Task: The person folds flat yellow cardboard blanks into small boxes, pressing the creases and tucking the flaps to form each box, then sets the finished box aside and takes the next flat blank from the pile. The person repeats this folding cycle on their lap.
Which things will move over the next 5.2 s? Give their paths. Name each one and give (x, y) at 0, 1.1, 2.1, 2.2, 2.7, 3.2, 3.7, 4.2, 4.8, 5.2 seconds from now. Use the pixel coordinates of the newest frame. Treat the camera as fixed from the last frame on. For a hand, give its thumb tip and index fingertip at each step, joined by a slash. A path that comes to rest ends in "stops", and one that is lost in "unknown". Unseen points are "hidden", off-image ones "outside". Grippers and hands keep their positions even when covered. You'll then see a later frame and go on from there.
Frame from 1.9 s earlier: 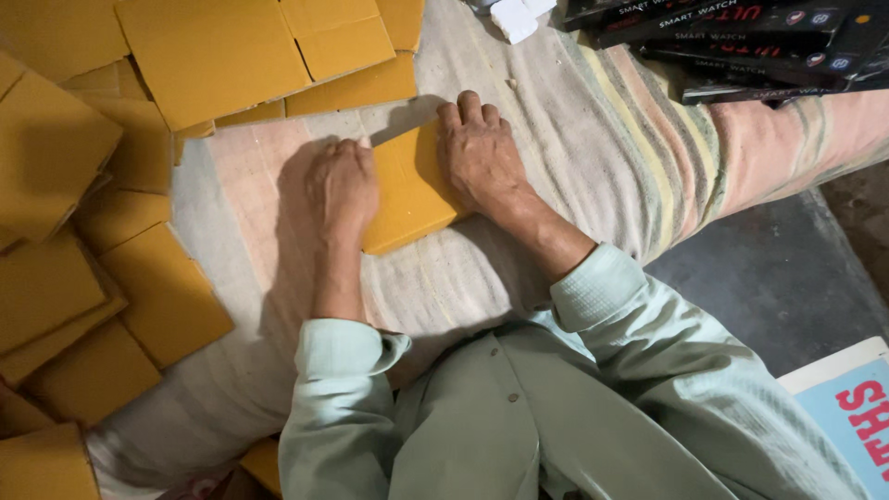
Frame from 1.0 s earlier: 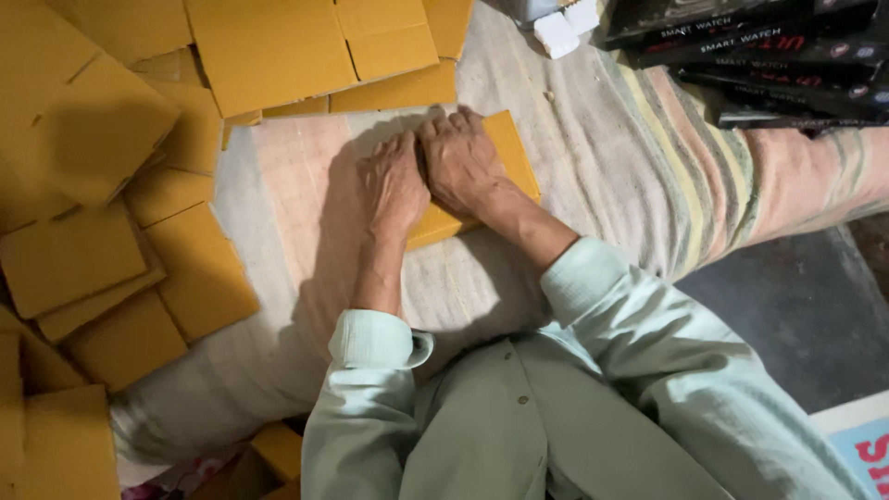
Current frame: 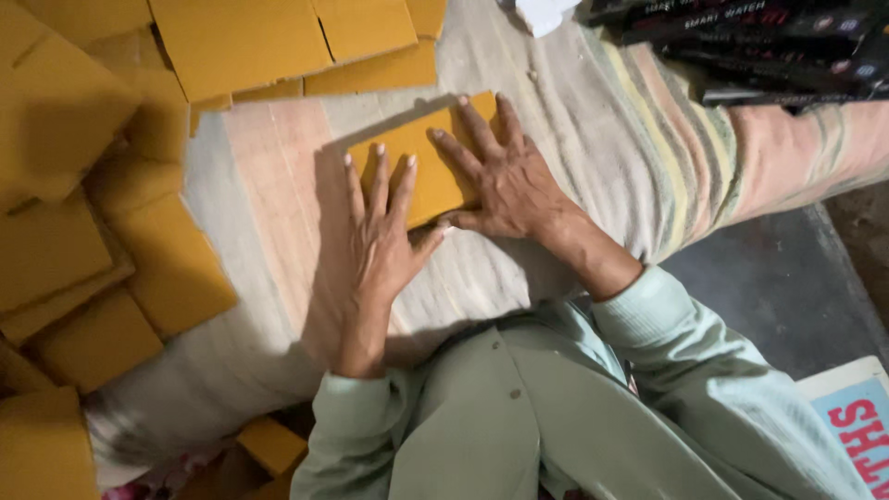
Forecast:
yellow cardboard box: (428, 164) (427, 167) (418, 158) (369, 161) hidden hidden hidden hidden hidden hidden
yellow cardboard box blank: (281, 31) (281, 31) (281, 31) (281, 31) (281, 31) outside (413, 126) (392, 119) (395, 135) (382, 152)
left hand: (442, 229)/(407, 163) (413, 230)/(378, 187) (315, 211)/(338, 190) (325, 209)/(342, 207) (314, 150)/(326, 139) outside (385, 229)/(402, 258) (265, 159)/(279, 147) (228, 158)/(274, 119) (232, 107)/(278, 90)
right hand: (442, 218)/(435, 130) (475, 155)/(505, 99) (474, 149)/(485, 103) (426, 160)/(443, 113) (388, 239)/(374, 197) (454, 181)/(456, 131) (519, 128)/(550, 83) (508, 111)/(503, 96) (515, 181)/(519, 67) (451, 295)/(501, 122)

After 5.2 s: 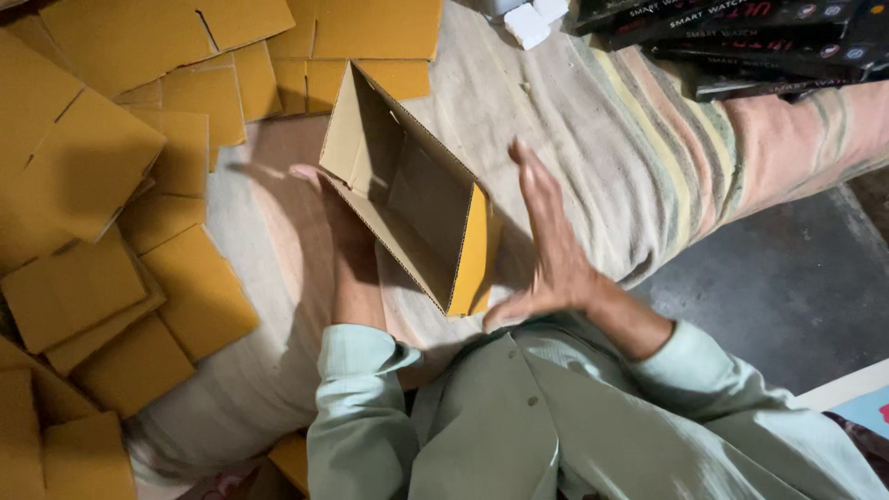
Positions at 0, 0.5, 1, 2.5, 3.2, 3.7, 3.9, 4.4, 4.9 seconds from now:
yellow cardboard box blank: (407, 192) (405, 171) (416, 161) (446, 162) (422, 163) (418, 179) (421, 174) stops
left hand: (275, 166)/(310, 144) (253, 144)/(299, 126) (347, 242)/(342, 175) (406, 200)/(399, 185) (431, 115)/(416, 112) (389, 139)/(374, 139) (400, 136)/(390, 141) (409, 139)/(400, 137) (397, 136)/(378, 145)
right hand: (489, 327)/(528, 170) (487, 273)/(517, 140) (476, 231)/(494, 130) (384, 216)/(382, 138) (443, 134)/(445, 88) (448, 127)/(456, 98) (403, 135)/(412, 119) (414, 138)/(429, 123) (409, 134)/(442, 111)

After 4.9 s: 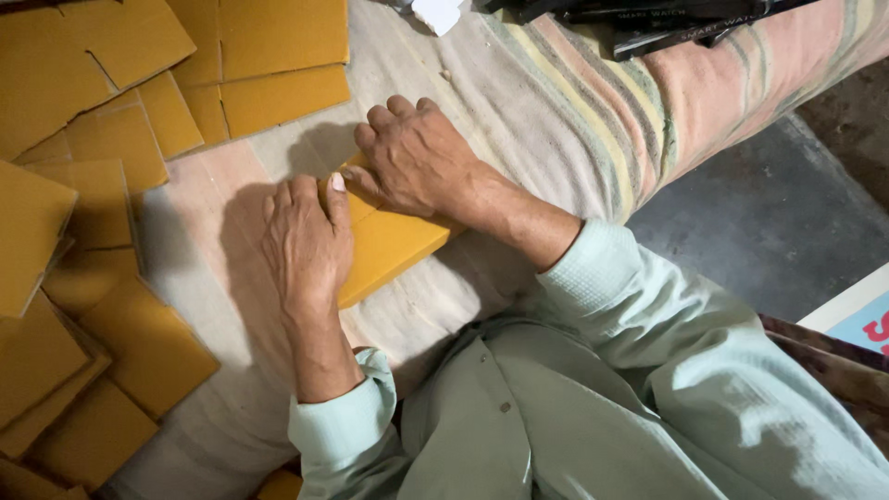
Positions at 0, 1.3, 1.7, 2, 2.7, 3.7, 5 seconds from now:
yellow cardboard box blank: (378, 219) (368, 200) (370, 195) (360, 198) (373, 211) (404, 253) (353, 211)
left hand: (336, 180)/(317, 192) (379, 279)/(310, 230) (371, 248)/(345, 214) (382, 261)/(325, 223) (385, 293)/(306, 249) (346, 297)/(337, 249) (361, 277)/(358, 240)
right hand: (348, 176)/(381, 145) (438, 248)/(406, 162) (386, 266)/(364, 202) (421, 227)/(381, 174) (447, 253)/(438, 169) (451, 225)/(455, 149) (400, 232)/(371, 184)

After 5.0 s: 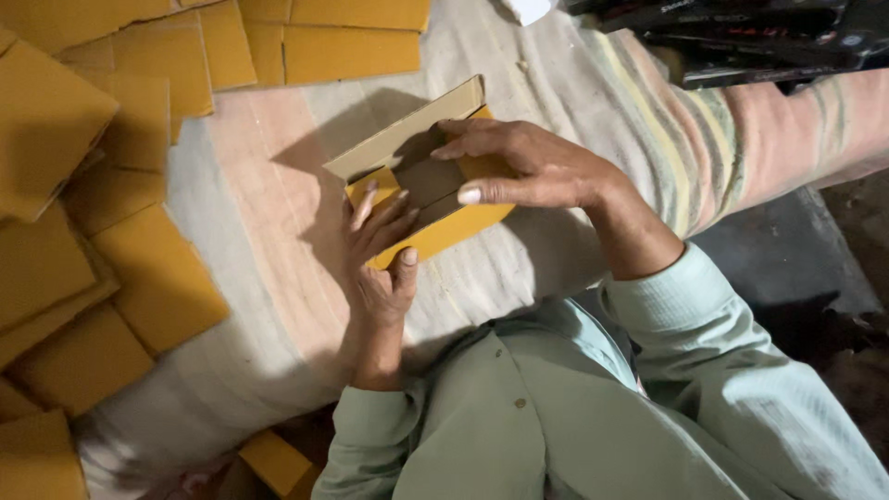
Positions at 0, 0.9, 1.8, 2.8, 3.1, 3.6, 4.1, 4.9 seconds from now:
yellow cardboard box blank: (421, 178) (425, 176) (422, 177) (436, 174) (428, 181) (436, 182) (446, 180) (446, 180)
left hand: (414, 241)/(412, 207) (365, 212)/(329, 168) (385, 199)/(369, 163) (409, 134)/(390, 144) (465, 124)/(450, 129) (392, 145)/(374, 152) (415, 134)/(398, 132) (411, 136)/(397, 145)
right hand: (469, 205)/(445, 155) (429, 209)/(450, 124) (460, 143)/(468, 93) (465, 132)/(464, 101) (470, 126)/(475, 109) (473, 127)/(476, 110) stops

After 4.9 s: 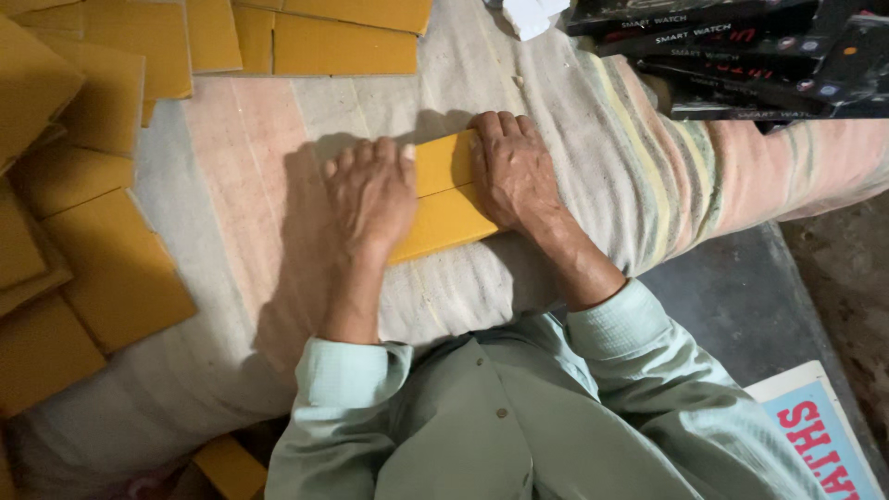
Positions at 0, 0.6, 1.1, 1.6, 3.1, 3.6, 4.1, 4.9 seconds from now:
yellow cardboard box blank: (438, 194) (420, 199) (422, 203) (428, 198) (417, 197) stops
left hand: (406, 149)/(391, 156) (369, 152)/(366, 156) (371, 159)/(363, 166) (431, 232)/(388, 157) (424, 261)/(390, 196) (406, 169)/(381, 145) (393, 152)/(386, 150) (393, 144)/(368, 154)
right hand: (474, 141)/(476, 128) (367, 169)/(384, 158) (381, 185)/(395, 162) (417, 269)/(413, 158) (469, 237)/(449, 170) (411, 179)/(418, 130) (397, 170)/(405, 149) (414, 145)/(440, 136)

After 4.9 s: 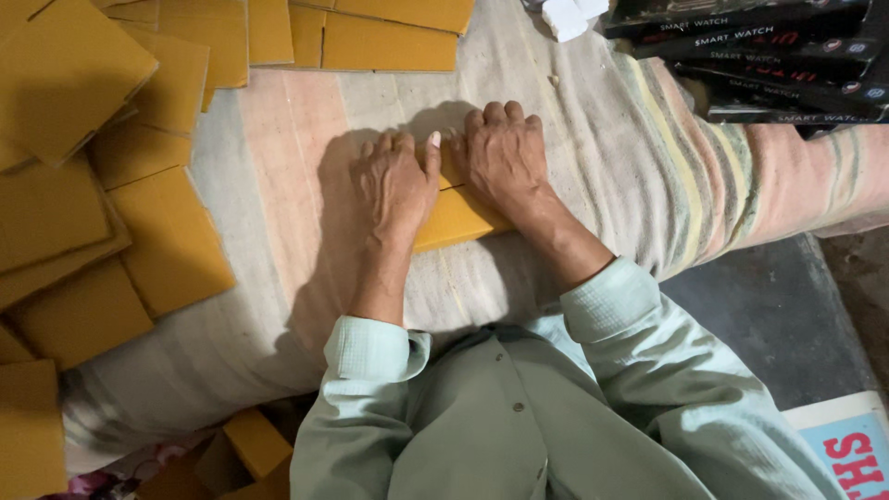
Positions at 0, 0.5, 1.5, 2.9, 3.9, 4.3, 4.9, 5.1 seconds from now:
yellow cardboard box blank: (451, 187) (452, 185) (452, 187) (466, 189) (462, 191) (463, 192) (429, 203) (426, 203)
left hand: (433, 136)/(409, 146) (460, 251)/(421, 177) (406, 193)/(374, 167) (408, 205)/(388, 171) (401, 209)/(381, 171) (401, 211)/(380, 172) (353, 262)/(363, 204) (349, 267)/(356, 212)
right hand: (453, 138)/(477, 131) (471, 257)/(476, 166) (503, 192)/(530, 130) (509, 168)/(526, 138) (507, 172)/(522, 143) (508, 177)/(526, 143) (516, 240)/(492, 184) (507, 225)/(497, 173)

